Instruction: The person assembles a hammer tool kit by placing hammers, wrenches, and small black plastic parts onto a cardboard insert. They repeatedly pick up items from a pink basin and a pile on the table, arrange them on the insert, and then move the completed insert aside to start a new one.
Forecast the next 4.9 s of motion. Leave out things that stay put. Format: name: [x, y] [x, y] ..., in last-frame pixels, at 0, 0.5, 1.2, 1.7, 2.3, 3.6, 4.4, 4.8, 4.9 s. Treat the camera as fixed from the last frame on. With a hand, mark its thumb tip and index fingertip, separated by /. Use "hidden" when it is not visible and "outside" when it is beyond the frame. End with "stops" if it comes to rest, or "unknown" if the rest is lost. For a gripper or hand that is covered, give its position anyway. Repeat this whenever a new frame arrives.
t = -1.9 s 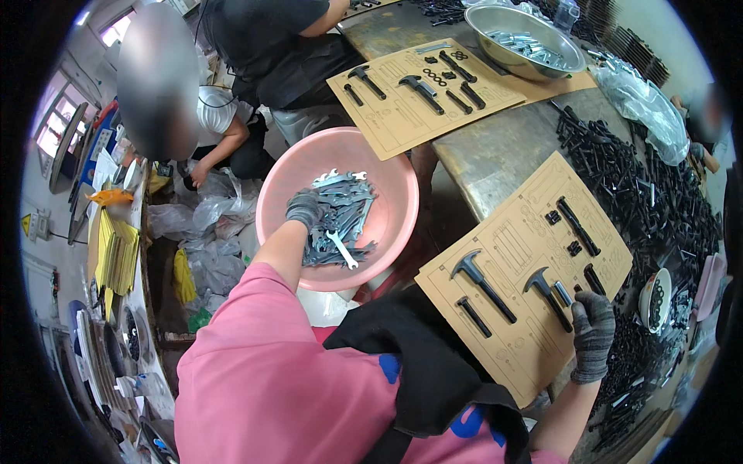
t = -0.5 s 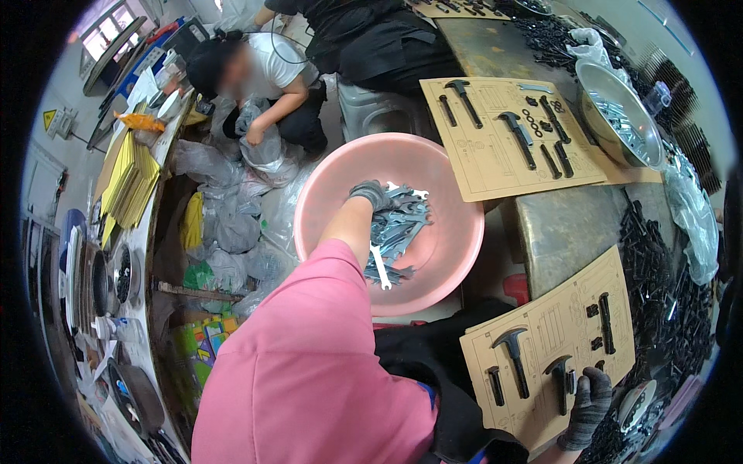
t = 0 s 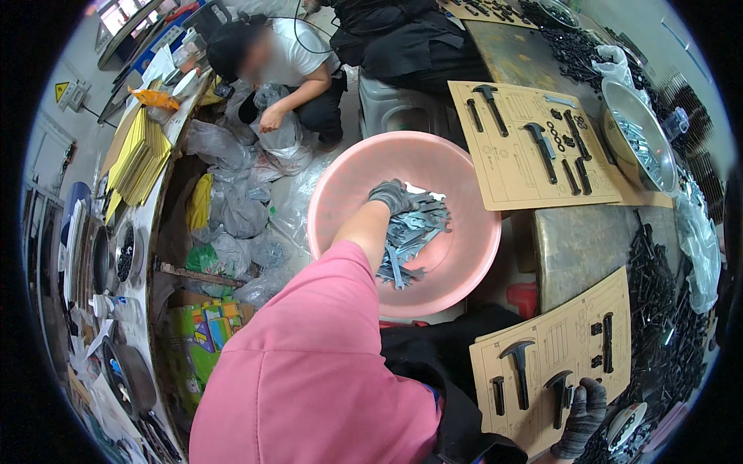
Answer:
flat silver wrench: hidden hidden hidden hidden hidden [535, 437] [558, 450] [622, 282] [620, 266]
left hand: [416, 208]/[401, 186] [434, 224]/[423, 208] [434, 247]/[442, 233] [447, 237]/[449, 224] [445, 223]/[448, 216] [559, 407]/[539, 426] [557, 431]/[538, 434] [614, 279]/[614, 268] [609, 264]/[607, 248]
right hand: [582, 390]/[584, 384] [580, 384]/[582, 378] [581, 390]/[584, 383] [566, 429]/[571, 422] [562, 428]/[567, 422] [568, 420]/[583, 411] [555, 447]/[570, 437] [624, 424]/[634, 418] [618, 422]/[632, 413]

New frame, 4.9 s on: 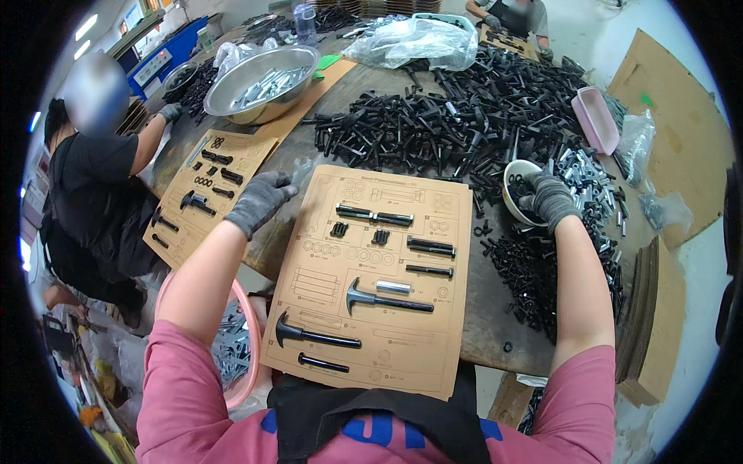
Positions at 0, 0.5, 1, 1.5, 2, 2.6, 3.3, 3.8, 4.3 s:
flat silver wrench: [297, 180] [323, 192] [322, 193] [320, 197] stops
bunch of black washers: hidden hidden hidden [480, 180] [375, 199] [362, 184] stops
left hand: [296, 190]/[290, 182] [324, 202]/[313, 192] [326, 207]/[315, 198] [354, 194]/[351, 176] [371, 201]/[370, 189] [349, 180]/[346, 177] [342, 182]/[346, 173] [348, 189]/[354, 184] [351, 187]/[352, 186]
right hand: [527, 203]/[531, 180] [514, 201]/[518, 186] [522, 193]/[522, 187] [483, 163]/[476, 163] [384, 192]/[377, 192] [373, 184]/[376, 184] [381, 187]/[378, 181] [386, 197]/[378, 190] [375, 191]/[375, 186]

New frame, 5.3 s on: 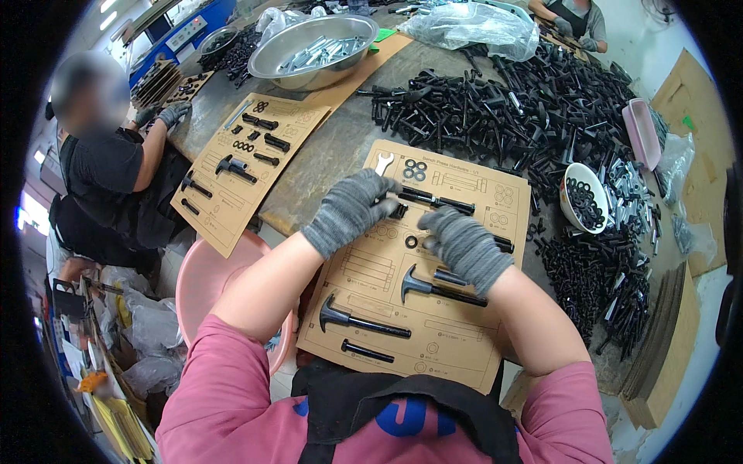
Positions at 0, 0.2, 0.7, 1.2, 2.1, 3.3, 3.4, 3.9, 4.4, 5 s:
left hand: [392, 203]/[395, 189] [394, 237]/[402, 227] [388, 242]/[405, 235] [392, 238]/[403, 227] [385, 246]/[420, 230] [405, 225]/[428, 215] [404, 221]/[425, 210] [398, 241]/[420, 226] [406, 226]/[420, 213] [413, 218]/[426, 204]
right hand: [425, 238]/[421, 224] [445, 242]/[435, 235] [448, 246]/[435, 232] [528, 237]/[534, 220] [443, 237]/[442, 232] [386, 341]/[345, 232] [384, 353]/[335, 230] outside/[270, 447] [304, 335]/[275, 258] [275, 303]/[268, 283]

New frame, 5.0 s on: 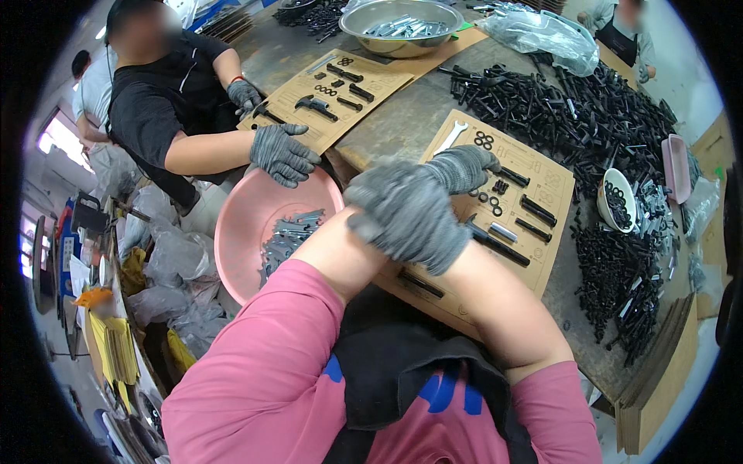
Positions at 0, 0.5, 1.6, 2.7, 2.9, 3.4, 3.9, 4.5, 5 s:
printed cardboard insert with hardware: [481, 218] [481, 218] [481, 218] [480, 218] [477, 216] [392, 181] [359, 140] [333, 111] [329, 105]
set of dark metal washers: [489, 200] [489, 200] [494, 207] [337, 92] stops
left hand: [485, 177]/[496, 170] [484, 159]/[495, 149] [475, 198]/[488, 194] [372, 248]/[376, 244] [361, 248]/[370, 244] [269, 195]/[285, 186] [302, 193]/[320, 184] [279, 154]/[291, 148] [377, 234]/[378, 192]
right hand: [371, 208]/[368, 190] [626, 161]/[586, 127] [527, 218]/[519, 208] [558, 272]/[554, 250] [557, 269]/[552, 249] [478, 225]/[469, 207] [413, 182]/[409, 167] [487, 200]/[477, 186] [505, 264]/[480, 241]

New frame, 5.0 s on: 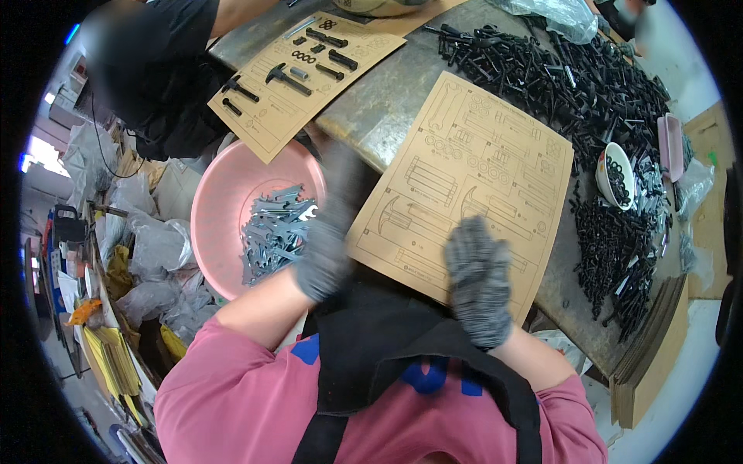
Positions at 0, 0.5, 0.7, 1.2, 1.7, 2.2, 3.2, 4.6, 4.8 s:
bunch of short black screws: hidden hidden hidden hidden hidden hidden [580, 269] [496, 151] [494, 150]
left hand: [357, 223]/[356, 171] [479, 352]/[509, 266] [514, 336]/[544, 252] [462, 176]/[537, 128] [403, 130]/[505, 115] [449, 238]/[469, 210] [570, 271]/[576, 263] [489, 140]/[490, 132] [482, 147]/[485, 139]
right hand: [504, 247]/[474, 219] [489, 254]/[462, 213] [523, 242]/[486, 195] [578, 242]/[524, 191] [579, 249]/[530, 201] [584, 289]/[566, 253] [574, 280]/[583, 269] [579, 275]/[580, 271] [572, 243]/[577, 234]

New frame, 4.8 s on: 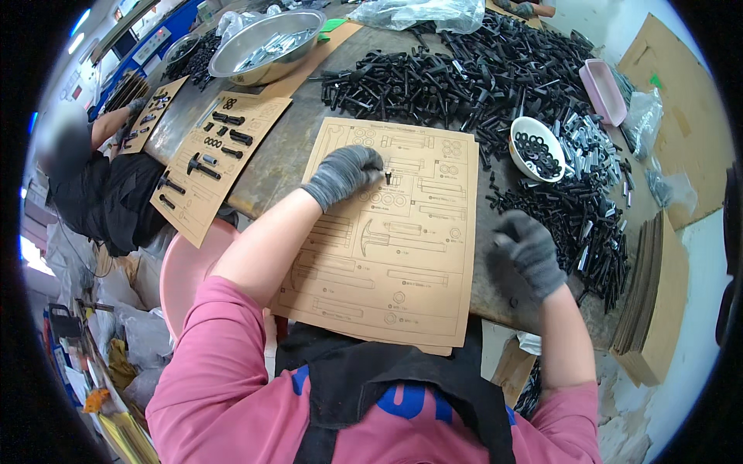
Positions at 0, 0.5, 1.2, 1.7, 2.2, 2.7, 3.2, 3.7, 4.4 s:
bunch of small black screws: hidden hidden hidden hidden hidden hidden [487, 189] [350, 174] [350, 176]
left hand: [377, 177]/[379, 168] [387, 187]/[389, 171] [393, 191]/[395, 176] [392, 192]/[395, 172] [479, 211]/[484, 194] [484, 204]/[484, 196] [478, 197]/[482, 184] [343, 182]/[349, 167] [348, 170]/[350, 158]
right hand: [500, 238]/[503, 227] [402, 176]/[408, 169] [408, 180]/[410, 176] [422, 192]/[424, 182] [548, 258]/[559, 242] [526, 255]/[532, 244] [542, 243]/[542, 233] [492, 206]/[490, 200] [360, 168]/[354, 159]

